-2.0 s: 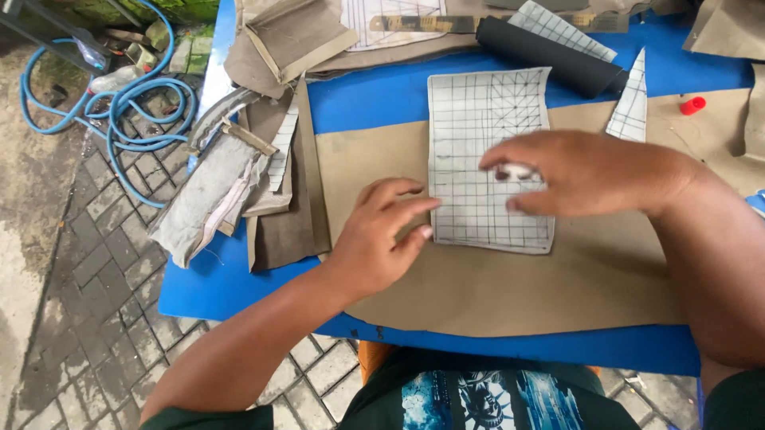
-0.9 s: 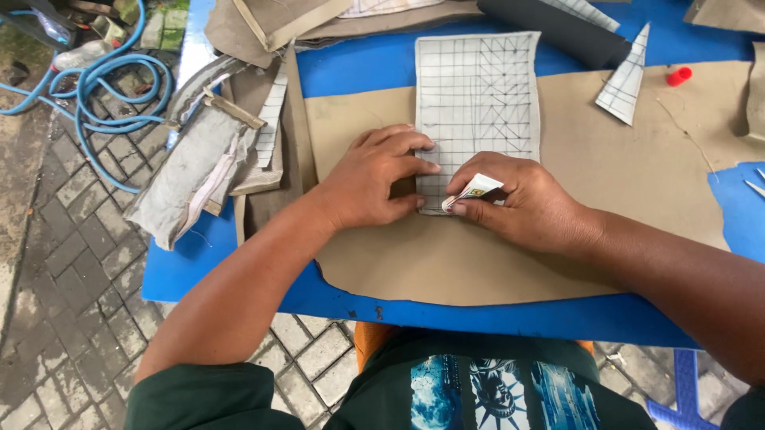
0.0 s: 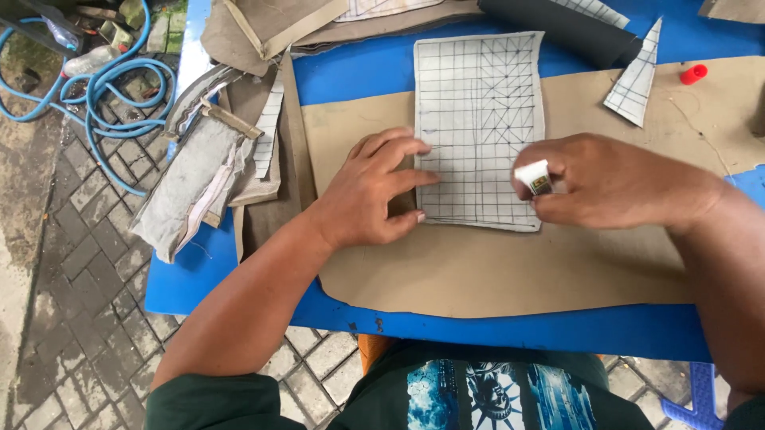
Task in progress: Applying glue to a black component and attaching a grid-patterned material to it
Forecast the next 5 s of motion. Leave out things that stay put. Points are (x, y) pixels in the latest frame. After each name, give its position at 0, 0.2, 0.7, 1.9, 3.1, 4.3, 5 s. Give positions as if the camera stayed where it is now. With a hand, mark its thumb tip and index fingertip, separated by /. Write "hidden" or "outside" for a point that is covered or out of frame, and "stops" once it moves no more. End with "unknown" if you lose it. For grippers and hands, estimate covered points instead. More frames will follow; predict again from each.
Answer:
black sheet with white grid-patterned side: (479, 131) (477, 129) (479, 120) (477, 118) (476, 109) (485, 127) (488, 135)
small white glue tube: (535, 182) (503, 221) (518, 169) (506, 153) (508, 168) (459, 176) (530, 155)
left hand: (421, 216)/(434, 180) (438, 248)/(439, 205) (434, 192)/(438, 177) (485, 280)/(481, 195) (433, 166)/(436, 157) (481, 294)/(472, 205) (479, 257)/(482, 192)
right hand: (531, 204)/(526, 206) (506, 256)/(498, 224) (512, 191)/(519, 179) (482, 162)/(486, 155) (514, 168)/(503, 158) (450, 183)/(436, 168) (519, 170)/(508, 166)

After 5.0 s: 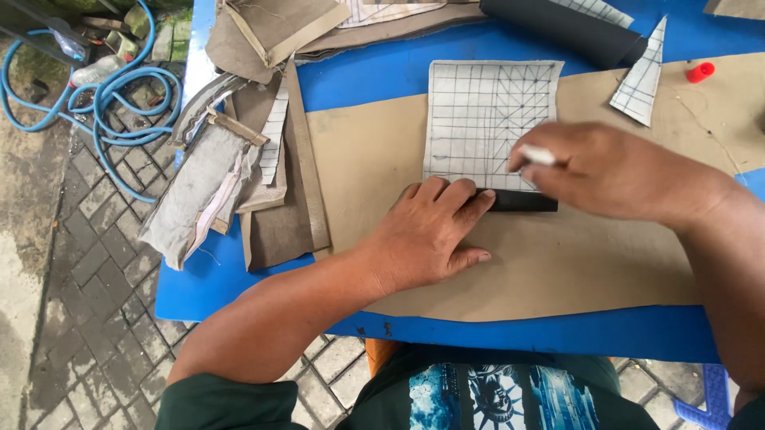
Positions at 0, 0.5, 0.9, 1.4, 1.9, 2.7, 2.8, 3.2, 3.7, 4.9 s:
black sheet with white grid-patterned side: (493, 137) (492, 125) (491, 124) (483, 171) (481, 171) (489, 172) (490, 171) (485, 163) (484, 160) (484, 149)
small white glue tube: (535, 156) (530, 160) (518, 179) (509, 226) (492, 184) (581, 176) (551, 177) (536, 187) (530, 158) (463, 175)
left hand: (486, 259)/(487, 194) (440, 180)/(446, 151) (455, 181)/(448, 162) (476, 261)/(479, 215) (494, 333)/(470, 228) (484, 279)/(481, 220) (476, 263)/(481, 219) (456, 210)/(473, 192) (494, 296)/(485, 220) (493, 286)/(487, 216)
right hand: (524, 172)/(513, 168) (523, 175)/(522, 168) (515, 197)/(514, 168) (529, 233)/(518, 223) (473, 200)/(460, 177) (560, 191)/(558, 197) (537, 188)/(511, 192) (524, 208)/(512, 199) (505, 169)/(507, 158) (451, 187)/(439, 170)

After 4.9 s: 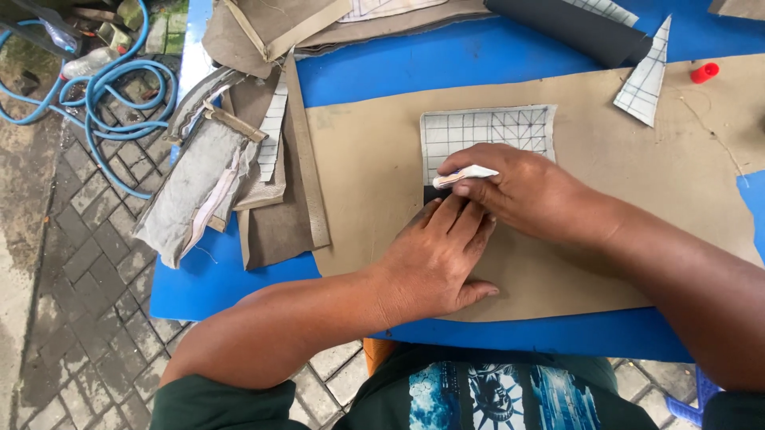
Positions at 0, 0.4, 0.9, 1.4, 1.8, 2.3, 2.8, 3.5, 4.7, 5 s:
black sheet with white grid-patterned side: (488, 149) (492, 157) (488, 148) (488, 148) (496, 149) (468, 137) (474, 144) (468, 154) (507, 135) (496, 134)
small white glue tube: (466, 176) (571, 139) (537, 158) (530, 144) (547, 87) (486, 141) (492, 147) (471, 128) (548, 121) (536, 119)
left hand: (495, 287)/(490, 217) (491, 264)/(495, 202) (456, 185)/(472, 170) (513, 249)/(498, 181) (514, 245)/(507, 177) (514, 242)/(505, 177) (513, 245)/(503, 182) (508, 247)/(498, 179) (470, 147)/(491, 144) (506, 209)/(487, 148)
right hand: (455, 187)/(442, 170) (558, 157)/(562, 152) (524, 176)/(523, 164) (520, 153)/(527, 145) (530, 105)/(537, 77) (478, 156)/(475, 132) (487, 159)/(484, 133) (467, 149)/(464, 126) (535, 138)/(528, 123) (531, 135)/(534, 122)

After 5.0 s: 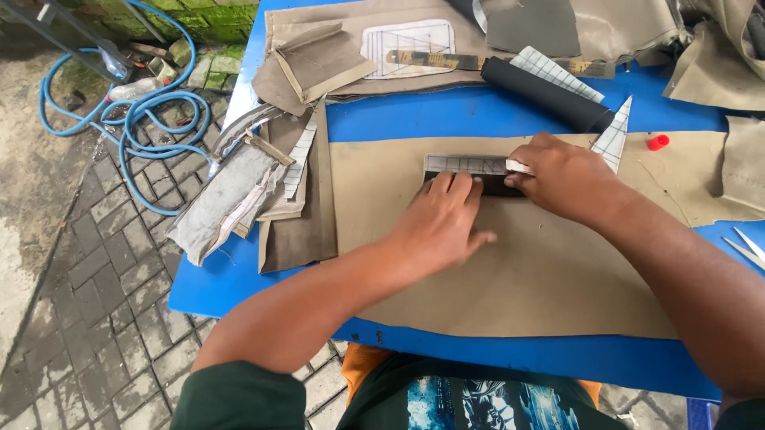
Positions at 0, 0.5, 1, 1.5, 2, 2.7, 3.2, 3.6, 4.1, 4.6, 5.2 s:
black sheet with white grid-patterned side: (484, 176) (466, 178) (478, 175) (476, 176) (466, 182) (464, 200) stops
small white glue tube: (519, 167) (447, 138) (522, 141) (494, 155) (487, 192) (484, 194) (520, 140) (514, 141) (495, 187) (498, 217) (507, 166)
left hand: (489, 238)/(475, 185) (486, 249)/(471, 184) (492, 249)/(471, 180) (483, 250)/(471, 184) (453, 194)/(452, 176) (465, 223)/(469, 202) (469, 231)/(481, 182) (467, 232)/(478, 181) (468, 231)/(479, 164) (474, 229)/(480, 162) (467, 231)/(477, 161)
right hand: (514, 180)/(517, 169) (425, 145)/(432, 137) (502, 144)/(509, 156) (487, 160)/(502, 163) (506, 201)/(501, 187) (474, 177)/(475, 190) (500, 133)/(501, 143) (492, 143)/(498, 144) (476, 193)/(476, 197) (492, 234)/(480, 229) (496, 175)/(490, 171)

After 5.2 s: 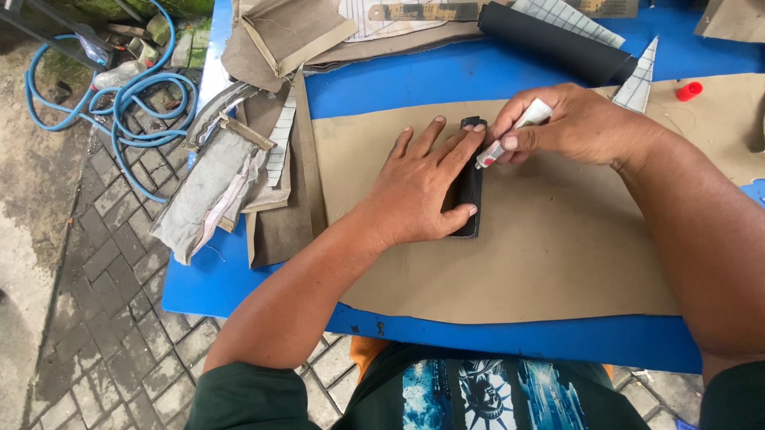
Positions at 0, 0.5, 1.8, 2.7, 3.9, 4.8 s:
black sheet with white grid-patterned side: (470, 179) (469, 178) (468, 178) (463, 165) (500, 145) (494, 144)
small white glue tube: (514, 133) (523, 98) (503, 181) (495, 148) (556, 85) (521, 107)
left hand: (471, 209)/(479, 129) (470, 209)/(478, 129) (470, 211)/(478, 133) (424, 168)/(410, 98) (458, 200)/(461, 183) (445, 207)/(447, 188)
right hand: (501, 144)/(494, 139) (505, 105)/(501, 98) (493, 194)/(483, 199) (462, 184)/(485, 151) (536, 101)/(541, 61) (497, 135)/(504, 98)

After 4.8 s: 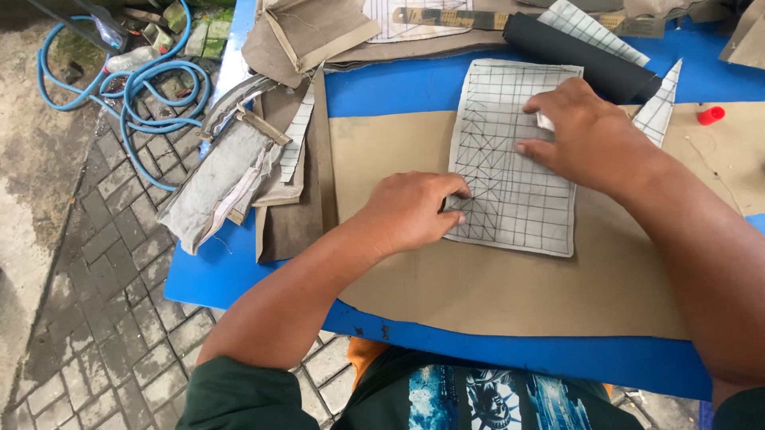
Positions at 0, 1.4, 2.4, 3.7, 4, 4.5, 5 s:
small white glue tube: (545, 122) (530, 212) (536, 235) (586, 169) (544, 175) (522, 183) (636, 198)
left hand: (461, 217)/(464, 198) (437, 233)/(467, 186) (459, 262)/(470, 215) (523, 321)/(521, 229) (526, 324)/(521, 230) (525, 324)/(522, 231) (530, 319)/(536, 227)
right hand: (519, 148)/(528, 112) (514, 229)/(508, 231) (534, 273)/(527, 239) (563, 177)/(543, 159) (519, 186)/(518, 172) (496, 199)/(499, 190) (611, 201)/(588, 200)

